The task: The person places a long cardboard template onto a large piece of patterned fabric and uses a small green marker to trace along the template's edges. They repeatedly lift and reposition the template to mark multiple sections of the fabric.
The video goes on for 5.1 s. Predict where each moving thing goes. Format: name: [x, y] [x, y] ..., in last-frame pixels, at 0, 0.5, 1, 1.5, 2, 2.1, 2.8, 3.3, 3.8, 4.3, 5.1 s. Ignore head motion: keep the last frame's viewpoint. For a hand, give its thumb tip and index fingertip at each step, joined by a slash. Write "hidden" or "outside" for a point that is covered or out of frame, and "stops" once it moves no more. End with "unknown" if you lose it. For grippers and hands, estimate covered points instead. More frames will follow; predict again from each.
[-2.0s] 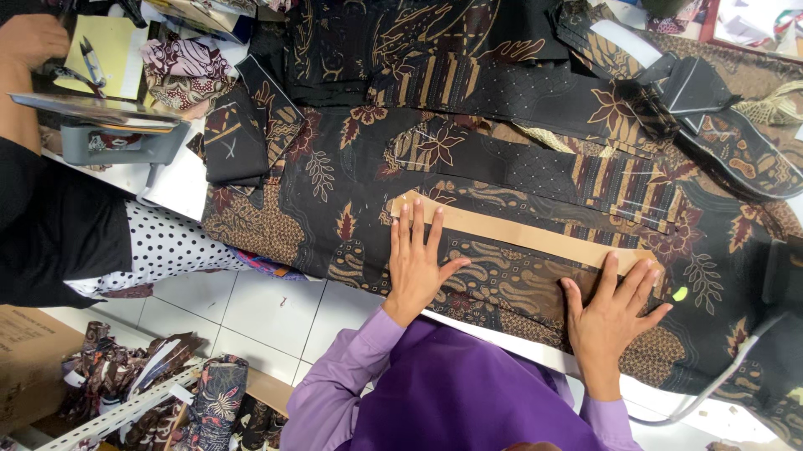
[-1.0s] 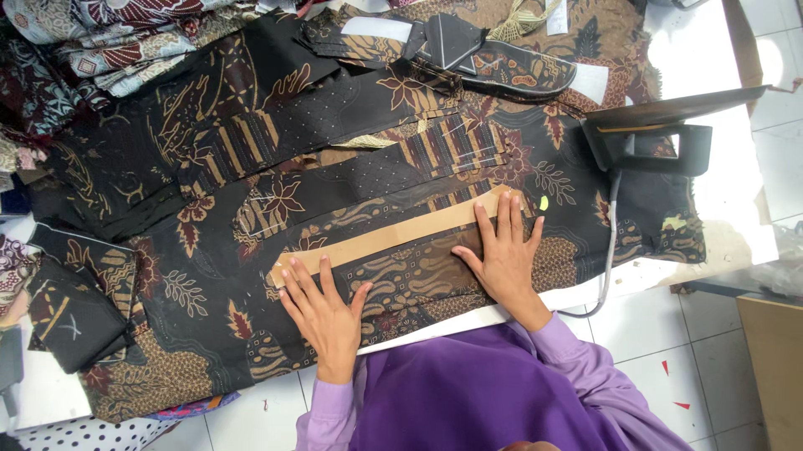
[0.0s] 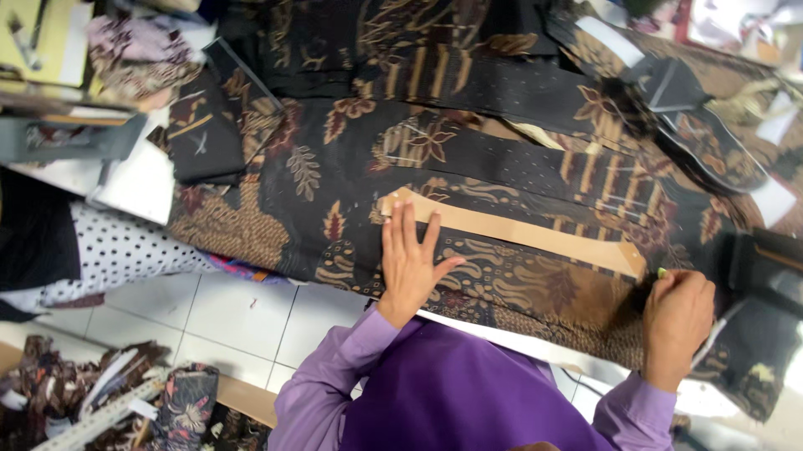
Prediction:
small green marker: [660, 273] [443, 191] [418, 183] hidden hidden hidden [406, 185] hidden hidden hidden hidden
left hand: [464, 259]/[435, 210] [465, 257]/[438, 208] [468, 253]/[440, 205] [469, 252]/[441, 203] [471, 250]/[439, 204] [471, 249]/[440, 202] [471, 246]/[440, 205] [471, 246]/[438, 201] [469, 246]/[436, 201] [468, 246]/[436, 201] [411, 217]/[414, 201]
right hand: [663, 271]/[671, 281] [444, 202]/[444, 188] [409, 190]/[408, 180] [417, 195]/[414, 183] [432, 199]/[427, 187] [421, 194]/[417, 184] [398, 193]/[393, 184] [390, 191]/[385, 180] [386, 205]/[374, 199] [386, 207]/[374, 201] [436, 206]/[435, 200]

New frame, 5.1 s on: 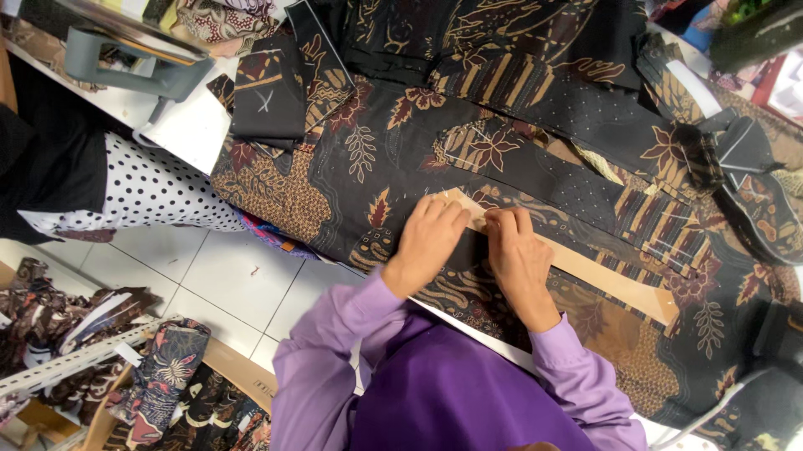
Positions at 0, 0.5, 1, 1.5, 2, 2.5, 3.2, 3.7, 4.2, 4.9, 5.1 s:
small green marker: hidden hidden hidden hidden [534, 280] [560, 292] [633, 321] [635, 321] hidden hidden hidden
right hand: [491, 222]/[492, 215] [474, 233]/[476, 225] [457, 230]/[460, 225] [450, 231]/[451, 223] [539, 287]/[549, 278] [566, 299]/[571, 291] [638, 328]/[644, 325] [640, 327]/[647, 324] [641, 327]/[647, 323] [675, 321]/[682, 314] [668, 313]/[676, 302]

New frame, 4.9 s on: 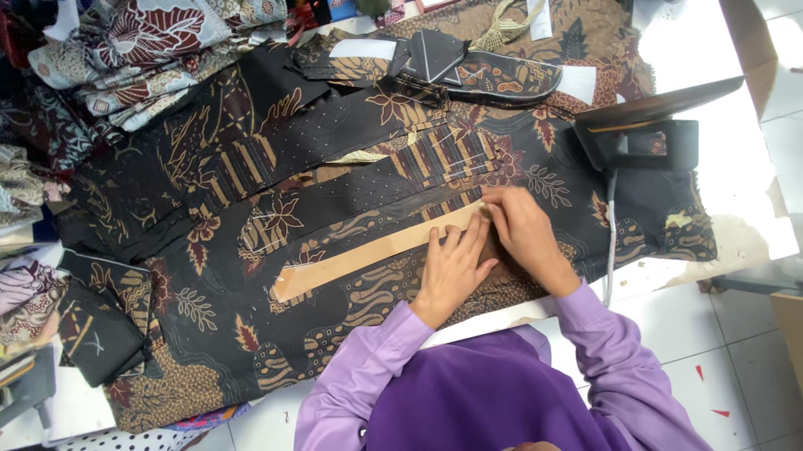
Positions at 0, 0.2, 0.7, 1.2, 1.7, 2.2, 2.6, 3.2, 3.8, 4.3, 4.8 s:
left hand: [494, 260]/[483, 217] [493, 260]/[481, 220] [492, 258]/[479, 223] [495, 254]/[487, 214] [505, 251]/[496, 208] [506, 249]/[498, 209] [489, 234]/[502, 209] [487, 227]/[506, 203] stops
right hand: [492, 207]/[490, 198] [483, 206]/[477, 196] [477, 213]/[471, 200] [495, 205]/[486, 194] [528, 200]/[516, 190] [523, 209]/[512, 200] [539, 205]/[538, 196] [527, 210]/[530, 202] [529, 223]/[530, 214] [509, 236]/[504, 225] [505, 240]/[498, 228]

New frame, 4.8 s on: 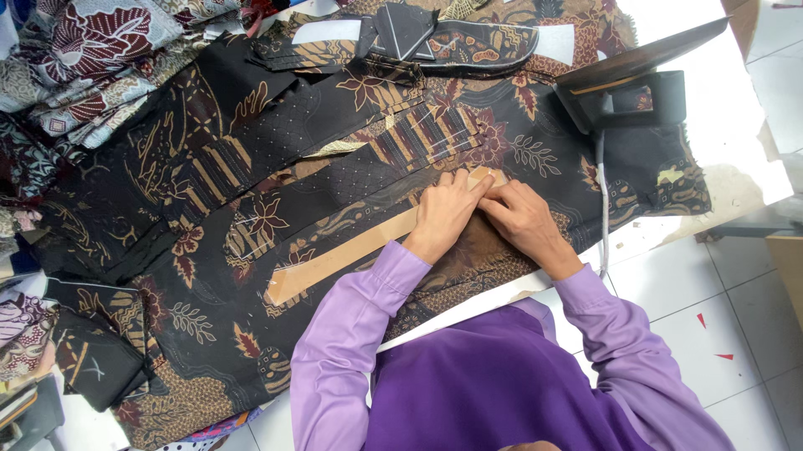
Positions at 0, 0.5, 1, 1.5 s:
long tan cardboard template: [383, 233] [383, 233] [388, 229] [402, 256]
left hand: [469, 195]/[491, 173] [466, 196]/[489, 170] [381, 252]/[367, 223] [388, 284]/[378, 260]
right hand: [488, 212]/[480, 201] [532, 189]/[527, 179] [492, 190]/[502, 168] [492, 206]/[503, 189]

